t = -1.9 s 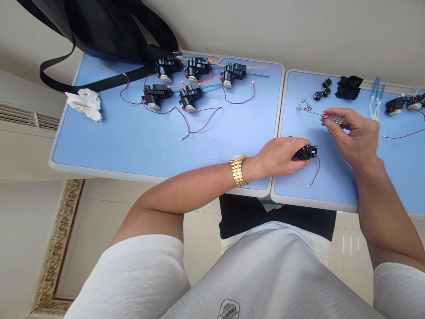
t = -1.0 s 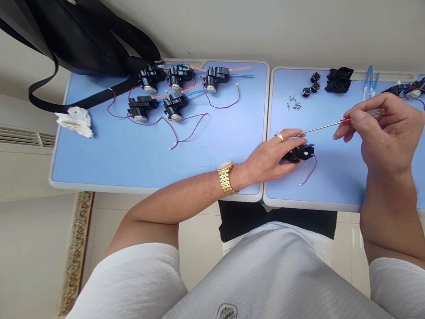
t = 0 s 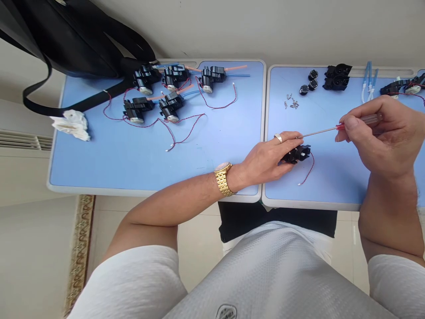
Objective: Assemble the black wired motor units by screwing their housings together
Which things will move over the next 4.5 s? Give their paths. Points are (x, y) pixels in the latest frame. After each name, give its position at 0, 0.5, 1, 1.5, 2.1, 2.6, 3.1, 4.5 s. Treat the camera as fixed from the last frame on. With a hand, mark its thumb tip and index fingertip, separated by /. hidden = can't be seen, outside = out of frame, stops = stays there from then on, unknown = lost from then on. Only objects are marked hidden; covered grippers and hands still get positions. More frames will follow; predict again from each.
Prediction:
black wired motor unit: (296, 154) (294, 154) (291, 147) stops
screwdriver with clear and red handle: (341, 127) (335, 134) (348, 140) (340, 145) (335, 147) (333, 150) stops
tiny metal screw: (299, 137) (296, 138) (292, 147) (290, 151) (288, 152) hidden hidden hidden
right hand: (344, 122)/(343, 126) (342, 131)/(340, 137) (354, 134)/(351, 128) (343, 142)/(341, 141) (340, 141)/(339, 146) (335, 146)/(337, 150) (331, 146)/(336, 145) (335, 144)/(337, 145)

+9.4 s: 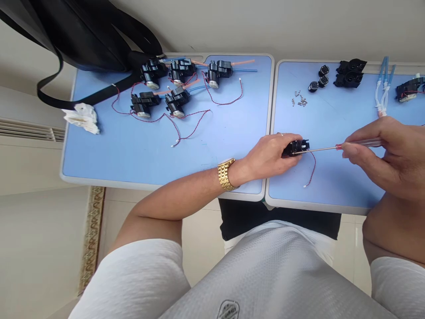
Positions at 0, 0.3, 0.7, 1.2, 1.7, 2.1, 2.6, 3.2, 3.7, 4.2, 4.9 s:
screwdriver with clear and red handle: (339, 147) (340, 147) (339, 148) (339, 147) (339, 147) (340, 149) (338, 151) (338, 150) (354, 145) (372, 139) (381, 133)
left hand: (297, 155)/(303, 142) (297, 155)/(304, 143) (296, 155)/(303, 143) (297, 155)/(304, 142) (298, 155)/(304, 142) (297, 155)/(303, 142) (297, 155)/(304, 142) (297, 154)/(304, 142) (297, 155)/(306, 142) (299, 158)/(320, 145) (306, 164)/(318, 143)

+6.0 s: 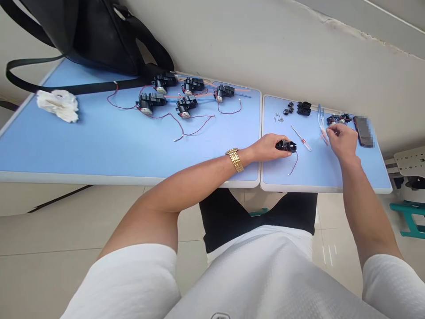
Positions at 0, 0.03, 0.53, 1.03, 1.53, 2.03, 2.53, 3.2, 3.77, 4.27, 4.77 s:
black wired motor unit: (286, 145) (286, 145) (286, 145) (286, 146) (286, 143) (273, 159) (270, 164) stops
blue, white and orange tube: hidden hidden hidden (324, 128) (329, 130) (294, 160) (289, 160) stops
left hand: (290, 155)/(291, 150) (290, 155)/(291, 150) (290, 155)/(291, 150) (290, 155)/(290, 151) (291, 155)/(292, 147) (282, 169)/(279, 161) (277, 172)/(276, 163) (275, 172)/(277, 163) stops
right hand: (326, 132)/(322, 132) (329, 131)/(324, 131) (324, 130)/(323, 128) (324, 129)/(326, 131) (328, 132)/(332, 136) (296, 166)/(297, 167) (305, 144)/(307, 148) (306, 143)/(306, 147) (313, 125)/(310, 119) (306, 115)/(304, 107) (288, 114)/(285, 109)

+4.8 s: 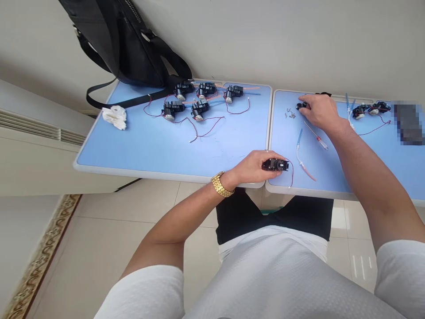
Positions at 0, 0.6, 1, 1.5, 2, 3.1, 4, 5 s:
black wired motor unit: (276, 165) (276, 166) (277, 166) (283, 171) (288, 171) (290, 166) (295, 166) (298, 169)
blue, white and orange tube: (299, 159) (299, 159) (299, 159) (299, 162) (299, 161) (300, 156) (304, 150) (308, 146)
small round black part: (299, 106) (308, 139) (302, 152) (303, 153) (303, 153) (303, 153) hidden hidden
left hand: (280, 173)/(286, 164) (280, 174)/(287, 165) (282, 174)/(288, 164) (290, 180)/(294, 170) (293, 179)/(297, 170) (292, 173)/(296, 166) (297, 173)/(306, 161) (297, 173)/(306, 161)
right hand: (301, 108)/(299, 102) (308, 140)/(304, 139) (304, 155)/(299, 155) (300, 166)/(303, 164) (305, 161)/(302, 162) (304, 161)/(305, 165) (306, 161)/(301, 168) (309, 161)/(300, 154)

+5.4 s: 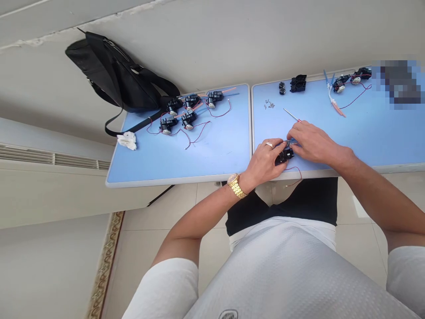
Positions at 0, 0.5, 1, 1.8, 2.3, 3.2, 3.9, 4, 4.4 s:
black wired motor unit: (284, 155) (283, 155) (277, 152) (273, 155) (273, 154) stops
left hand: (284, 160)/(290, 144) (285, 159)/(290, 144) (285, 162)/(287, 148) (283, 163)/(284, 154) (283, 163)/(283, 154) (282, 162)/(284, 153) (282, 159)/(282, 149) stops
right hand: (293, 145)/(288, 142) (292, 142)/(290, 144) (290, 144)/(287, 143) (289, 149)/(286, 147) (287, 147)/(288, 148) (288, 147)/(290, 150) (289, 149)/(281, 145) (287, 151)/(280, 145) (288, 151)/(282, 148)

